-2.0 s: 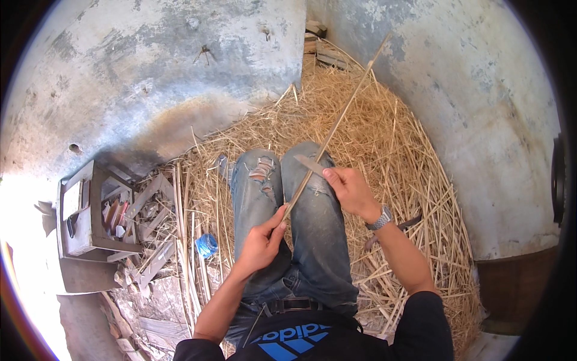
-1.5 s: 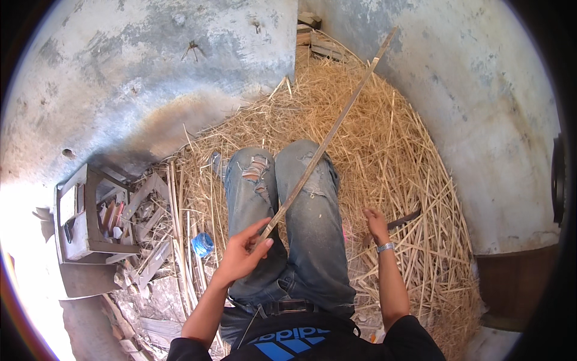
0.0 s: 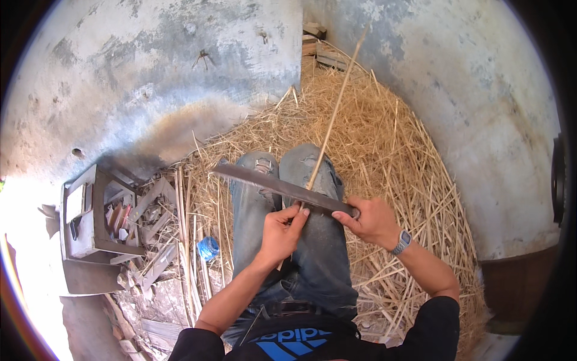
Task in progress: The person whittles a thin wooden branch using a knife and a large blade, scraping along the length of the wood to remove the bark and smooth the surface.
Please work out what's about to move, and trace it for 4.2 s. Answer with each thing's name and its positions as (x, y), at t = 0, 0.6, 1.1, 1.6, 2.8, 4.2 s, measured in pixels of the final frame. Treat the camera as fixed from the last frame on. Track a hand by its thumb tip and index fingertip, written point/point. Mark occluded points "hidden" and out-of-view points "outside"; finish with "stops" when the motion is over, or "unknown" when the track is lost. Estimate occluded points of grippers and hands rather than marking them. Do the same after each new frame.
thin bamboo strip: (325, 147) (322, 151) (323, 146) (320, 149) (317, 148) (327, 174)
large machete: (290, 190) (309, 159) (283, 207) (315, 154) (278, 198) (286, 200)
left hand: (304, 214)/(309, 216) (303, 221)/(308, 214) (295, 225)/(299, 234) (294, 225)/(295, 214) (282, 237)/(279, 222) (236, 274)/(238, 263)
right hand: (333, 219)/(353, 215) (337, 206)/(355, 206) (327, 229)/(347, 219) (342, 203)/(356, 201) (329, 200)/(346, 202) (338, 198)/(353, 193)

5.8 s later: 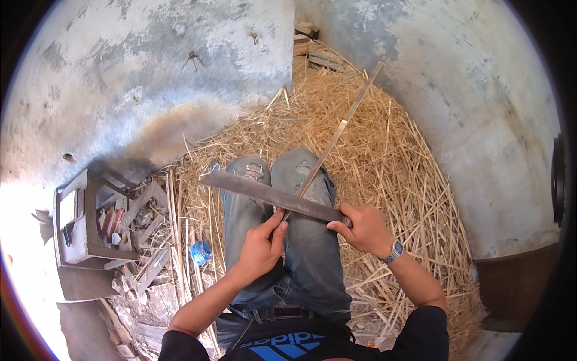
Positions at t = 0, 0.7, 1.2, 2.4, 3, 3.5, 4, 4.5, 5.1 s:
thin bamboo strip: (325, 153) (312, 191) (296, 194) (294, 198) (292, 200) (285, 209) (285, 212) (287, 215) (290, 207)
large machete: (283, 199) (299, 182) (281, 206) (361, 107) (329, 129) (357, 105) (360, 110) (348, 125) (364, 103)
left hand: (287, 227)/(281, 204) (276, 245)/(280, 229) (241, 267)/(243, 252) (234, 271)/(236, 257) (258, 248)/(256, 220) (257, 254)/(263, 235) (257, 258)/(260, 238) (258, 258)/(262, 239) (259, 252)/(263, 233)
right hand: (329, 223)/(345, 219) (336, 208)/(348, 210) (326, 212)/(344, 207) (379, 150)/(382, 171) (335, 169)/(331, 179) (363, 133)/(362, 145) (365, 133)/(366, 156) (359, 153)/(361, 179) (371, 125)/(367, 145)

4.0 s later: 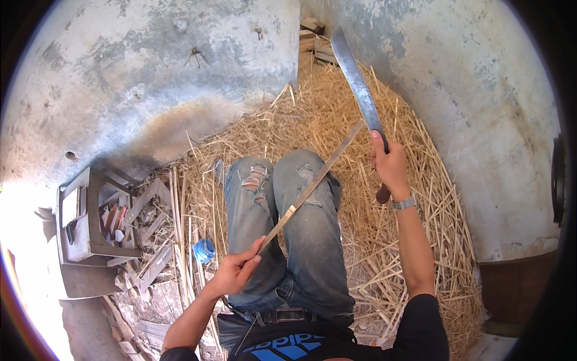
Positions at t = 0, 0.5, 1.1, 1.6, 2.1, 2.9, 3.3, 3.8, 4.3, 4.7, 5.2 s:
thin bamboo strip: (289, 213) (290, 216) (294, 209) (293, 207) (298, 204) (294, 201) (295, 200) (300, 199) stops
large machete: (368, 108) (355, 124) (372, 101) (371, 98) (338, 118) (361, 104) (346, 114) (360, 111) (367, 107) (349, 113) (354, 110)
left hand: (259, 260)/(263, 239) (261, 260)/(265, 240) (262, 255)/(266, 234) (262, 254)/(266, 233) (266, 253)/(270, 232) (261, 251)/(266, 230) (263, 249)/(266, 227) (267, 246)/(272, 223) (269, 246)/(273, 224) (267, 245)/(272, 220) (269, 244)/(273, 219)
right hand: (373, 133)/(373, 156) (366, 154)/(368, 181) (379, 124)/(375, 145) (372, 120)/(369, 141) (362, 142)/(362, 167) (364, 130)/(366, 151) (355, 141)/(359, 158) (359, 144)/(361, 167) (361, 145)/(360, 159) (355, 144)/(359, 159) (355, 140)/(358, 156)

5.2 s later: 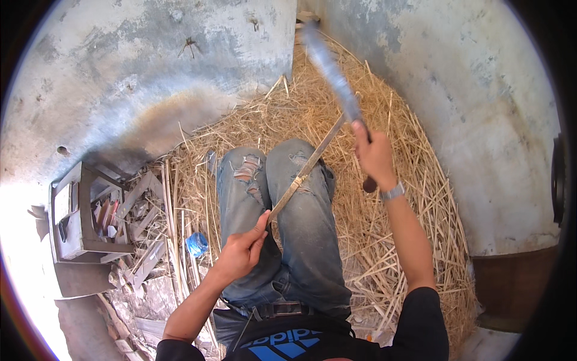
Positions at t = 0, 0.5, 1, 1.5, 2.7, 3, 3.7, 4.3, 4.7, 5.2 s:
large machete: (348, 100) (350, 98) (356, 101) (359, 92) (354, 83) (343, 90) (361, 81) (330, 99) (303, 126) (319, 118)
right hand: (349, 130)/(351, 147) (349, 133)/(351, 147) (356, 129)/(355, 151) (361, 116)/(364, 141) (357, 106)/(358, 129) (351, 111)/(358, 132) (367, 105)/(368, 126) (340, 123)/(344, 143) (325, 149)/(328, 161) (335, 146)/(336, 161)

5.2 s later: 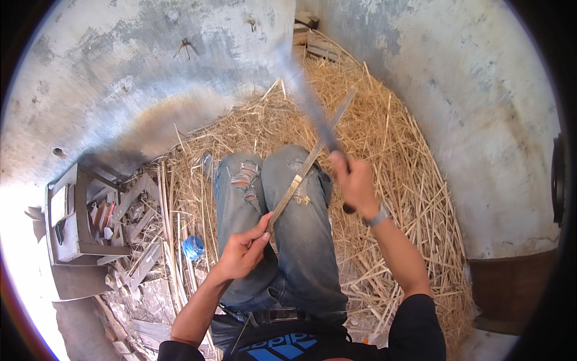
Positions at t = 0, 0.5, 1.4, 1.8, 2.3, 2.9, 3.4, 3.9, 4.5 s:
thin bamboo strip: (294, 186) (289, 195) (287, 193) (294, 190) (290, 187) (308, 165) (310, 165) (308, 162) (313, 163)
large machete: (320, 124) (313, 123) (273, 176) (304, 140) (315, 142) (337, 115) (340, 112) (301, 145) (358, 103)
left hand: (267, 237)/(273, 215) (274, 225)/(283, 205) (277, 216)/(283, 196) (265, 254)/(265, 233) (201, 290)/(205, 296) (225, 268)/(223, 287) (225, 262)/(219, 277) (224, 262)/(219, 278) (230, 258)/(224, 275)
right hand: (335, 153)/(336, 168) (335, 150)/(335, 158) (307, 195)/(312, 194) (328, 171)/(333, 179) (341, 165)/(340, 172) (346, 146)/(353, 159) (346, 142)/(350, 152) (326, 162)/(337, 172) (347, 131)/(351, 148)

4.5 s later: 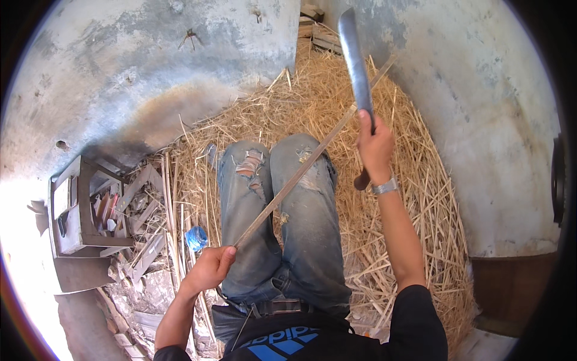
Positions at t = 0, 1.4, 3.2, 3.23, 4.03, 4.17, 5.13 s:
thin bamboo strip: (316, 153) (327, 163) (316, 155) (316, 155) (309, 167) (302, 176) (301, 183)
large machete: (362, 93) (355, 107) (341, 108) (353, 104) (307, 151) (310, 144) (339, 116)
left hand: (232, 249)/(226, 266) (266, 242)/(259, 264) (275, 218)/(270, 242) (274, 217)/(270, 242) (270, 219)/(268, 243) (276, 239)/(276, 230) (237, 275)/(244, 261)
right hand: (351, 121)/(355, 138) (356, 135)/(361, 147) (352, 137)/(357, 145) (358, 129)/(361, 139) (328, 177)/(336, 180) (327, 178)/(334, 182) (352, 144)/(351, 120)

